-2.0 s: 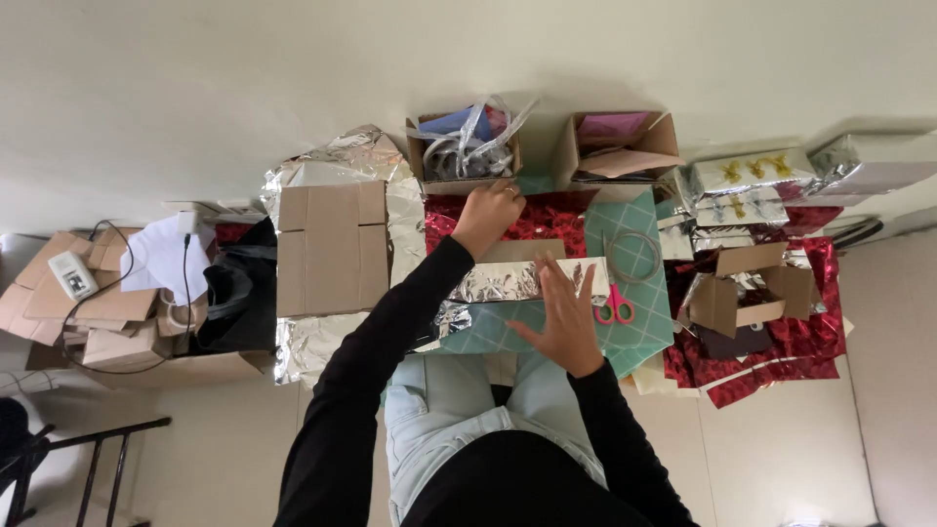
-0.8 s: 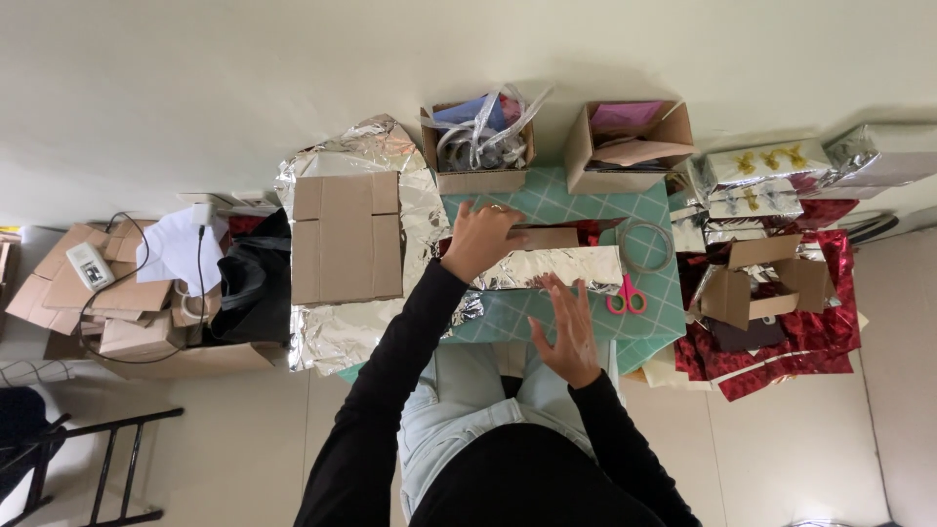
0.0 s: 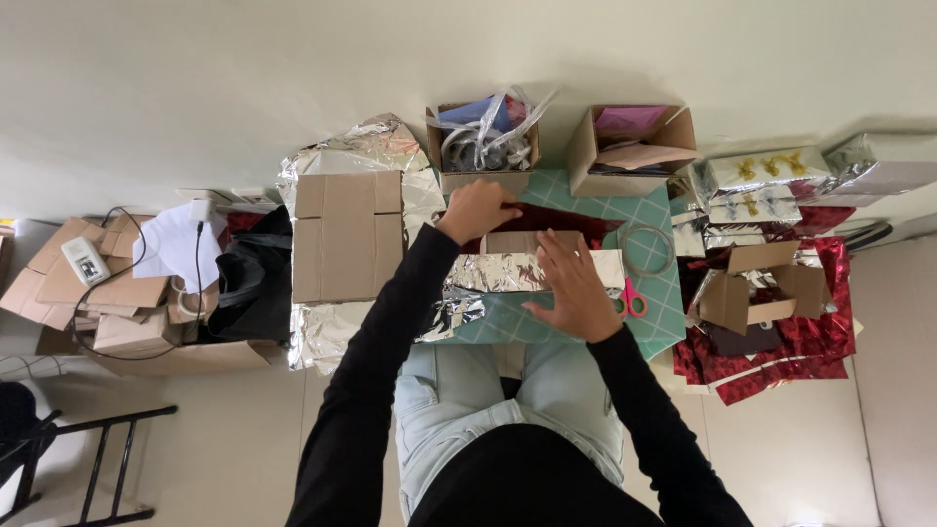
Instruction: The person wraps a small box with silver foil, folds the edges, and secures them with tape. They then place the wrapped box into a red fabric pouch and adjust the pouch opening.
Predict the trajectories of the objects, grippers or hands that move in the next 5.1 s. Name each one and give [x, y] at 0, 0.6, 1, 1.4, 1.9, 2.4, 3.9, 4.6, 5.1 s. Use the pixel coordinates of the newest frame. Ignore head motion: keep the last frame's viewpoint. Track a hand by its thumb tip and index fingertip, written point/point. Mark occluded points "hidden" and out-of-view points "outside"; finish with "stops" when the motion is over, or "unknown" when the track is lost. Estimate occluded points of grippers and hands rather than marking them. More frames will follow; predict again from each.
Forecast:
left hand: [520, 215]/[517, 208] [531, 192]/[527, 187] [529, 189]/[526, 185] [526, 185]/[523, 180] [530, 186]/[525, 184] [532, 191]/[527, 189] [529, 235]/[528, 233] [523, 261]/[528, 254] [522, 269]/[531, 253]
right hand: [522, 300]/[533, 248] [531, 299]/[527, 227] [526, 301]/[524, 229] [529, 314]/[523, 240] [526, 311]/[522, 246] [529, 308]/[526, 235] [523, 304]/[544, 242] [531, 295]/[544, 252] [526, 300]/[544, 277]

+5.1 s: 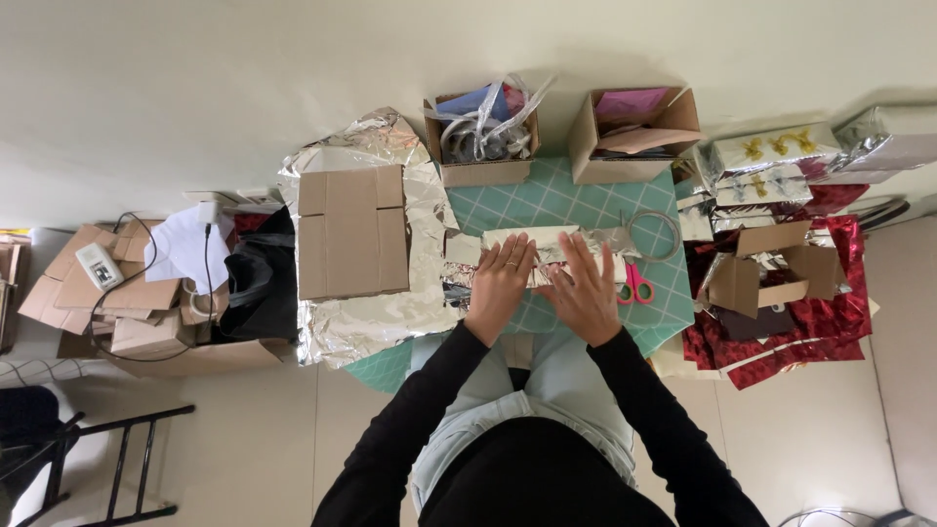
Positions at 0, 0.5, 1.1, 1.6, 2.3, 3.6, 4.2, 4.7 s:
left hand: [525, 259]/[533, 243] [525, 260]/[534, 245] [436, 266]/[443, 243] [444, 233]/[451, 229] [525, 292]/[534, 264] [521, 288]/[523, 263] stops
right hand: [530, 290]/[546, 266] [531, 288]/[539, 254] [531, 287]/[546, 249] [530, 288]/[545, 250] [530, 286]/[546, 248] [553, 289]/[591, 240] [521, 298]/[555, 237] [564, 250]/[560, 249]

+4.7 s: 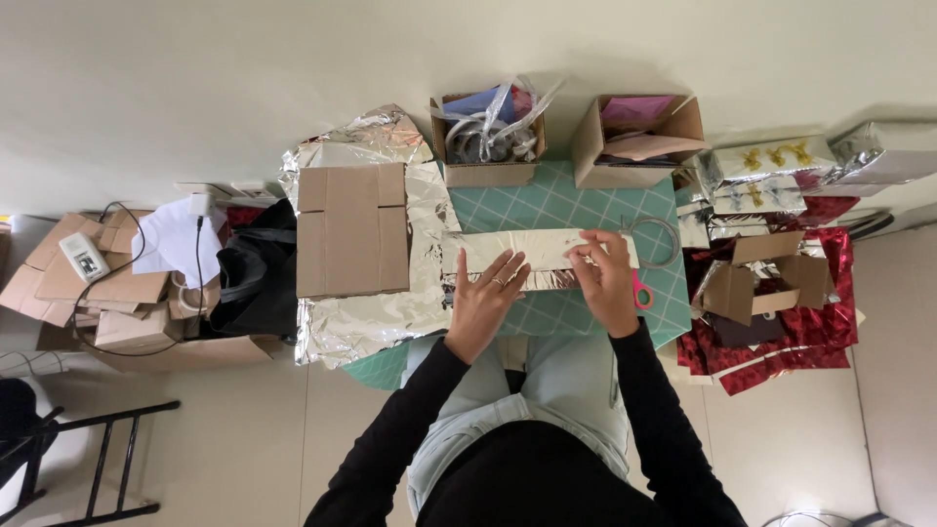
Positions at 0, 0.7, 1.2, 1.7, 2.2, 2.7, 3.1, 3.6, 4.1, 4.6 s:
left hand: [522, 295]/[527, 271] [522, 293]/[527, 269] [522, 295]/[529, 268] [532, 291]/[529, 266] [557, 300]/[551, 272] [528, 300]/[548, 275] [533, 304]/[551, 294] stops
right hand: [571, 255]/[567, 255] [539, 265]/[548, 265] [536, 264]/[545, 262] [580, 277]/[630, 268] [548, 260]/[633, 230] [568, 237]/[629, 202] [566, 243]/[569, 237] [547, 265]/[556, 261] stops

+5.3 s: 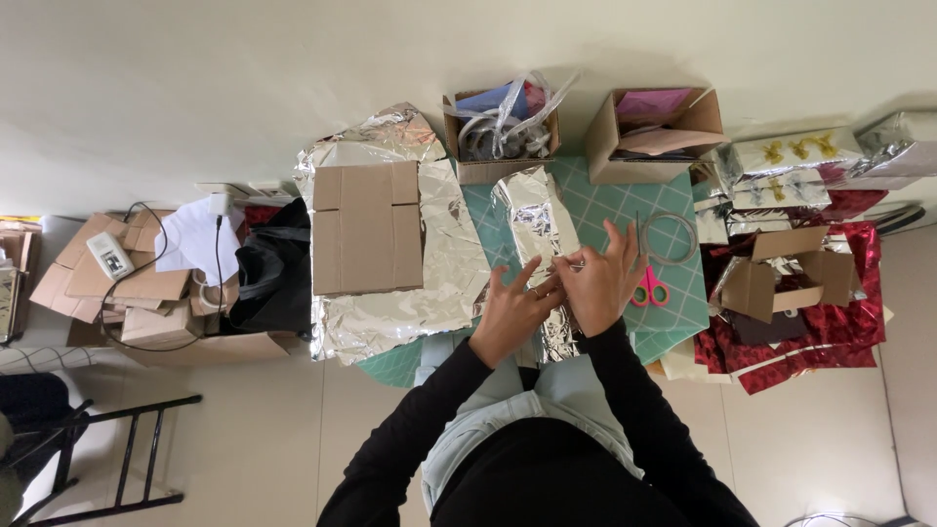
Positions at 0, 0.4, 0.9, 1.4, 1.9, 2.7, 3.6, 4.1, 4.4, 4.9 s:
left hand: [547, 296]/[564, 288] [546, 297]/[565, 289] [546, 295]/[568, 287] [544, 297]/[568, 288] [545, 298]/[565, 292] [542, 295]/[543, 263] [546, 306]/[554, 278] [550, 305]/[556, 278] [549, 306]/[556, 277] [553, 328]/[522, 278]
right hand: [557, 263]/[574, 264] [558, 263]/[574, 264] [560, 259]/[581, 262] [554, 254]/[601, 222] [557, 250]/[603, 219] [568, 256]/[602, 221] [560, 270]/[597, 221] [570, 267]/[600, 221] [565, 272]/[593, 224] [550, 287]/[592, 237]

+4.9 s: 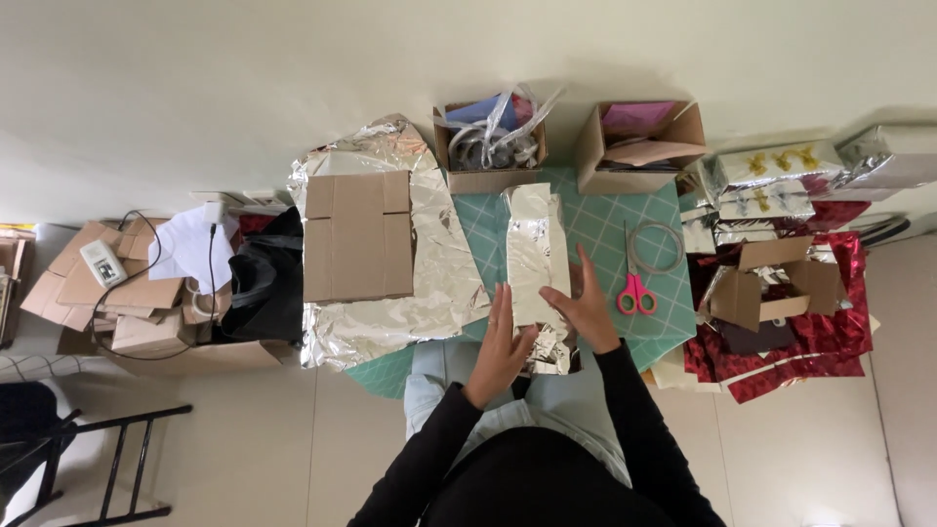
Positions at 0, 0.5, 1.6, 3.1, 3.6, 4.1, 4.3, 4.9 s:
left hand: [540, 332]/[508, 283] [561, 371]/[554, 321] [467, 345]/[485, 324] [539, 299]/[540, 275] [541, 312]/[551, 289] [538, 317]/[541, 293] stops
right hand: [537, 292]/[578, 243] [523, 292]/[508, 263] [575, 300]/[570, 286] [564, 277]/[567, 253] [557, 280]/[554, 255] [536, 284]/[557, 242] [546, 271]/[553, 247] [543, 273]/[551, 255]

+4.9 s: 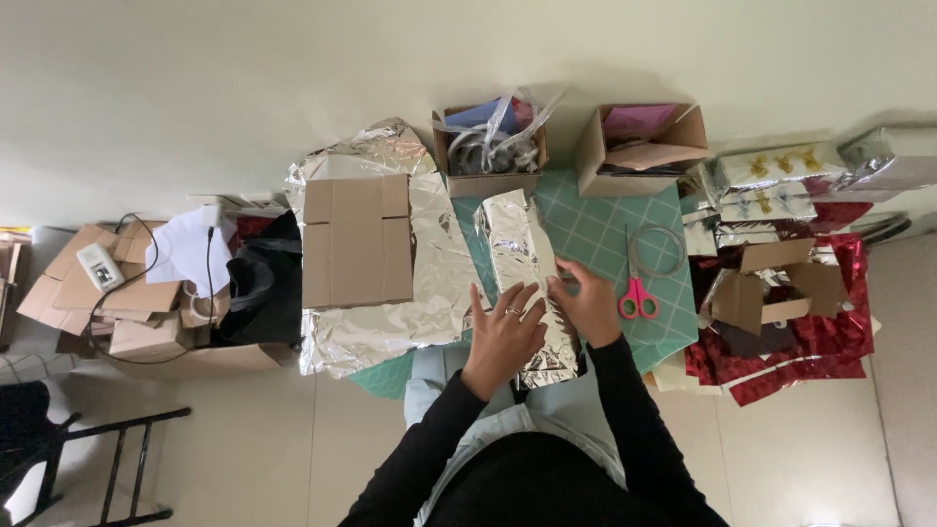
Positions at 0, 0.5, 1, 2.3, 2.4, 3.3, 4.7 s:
silver foil wrapping sheet with red backing: [526, 284] [525, 284] [526, 283] [572, 266] [584, 265] [573, 307] [552, 278]
left hand: [540, 322]/[541, 303] [540, 323]/[543, 302] [542, 323]/[543, 302] [567, 381]/[516, 302] [558, 390]/[511, 314] [501, 220]/[503, 219] [455, 271]/[444, 260]
right hand: [545, 279]/[553, 260] [542, 283]/[554, 261] [552, 277]/[554, 261] [614, 301]/[603, 290] [620, 294]/[605, 299] [597, 304]/[560, 299] [655, 290]/[673, 278]

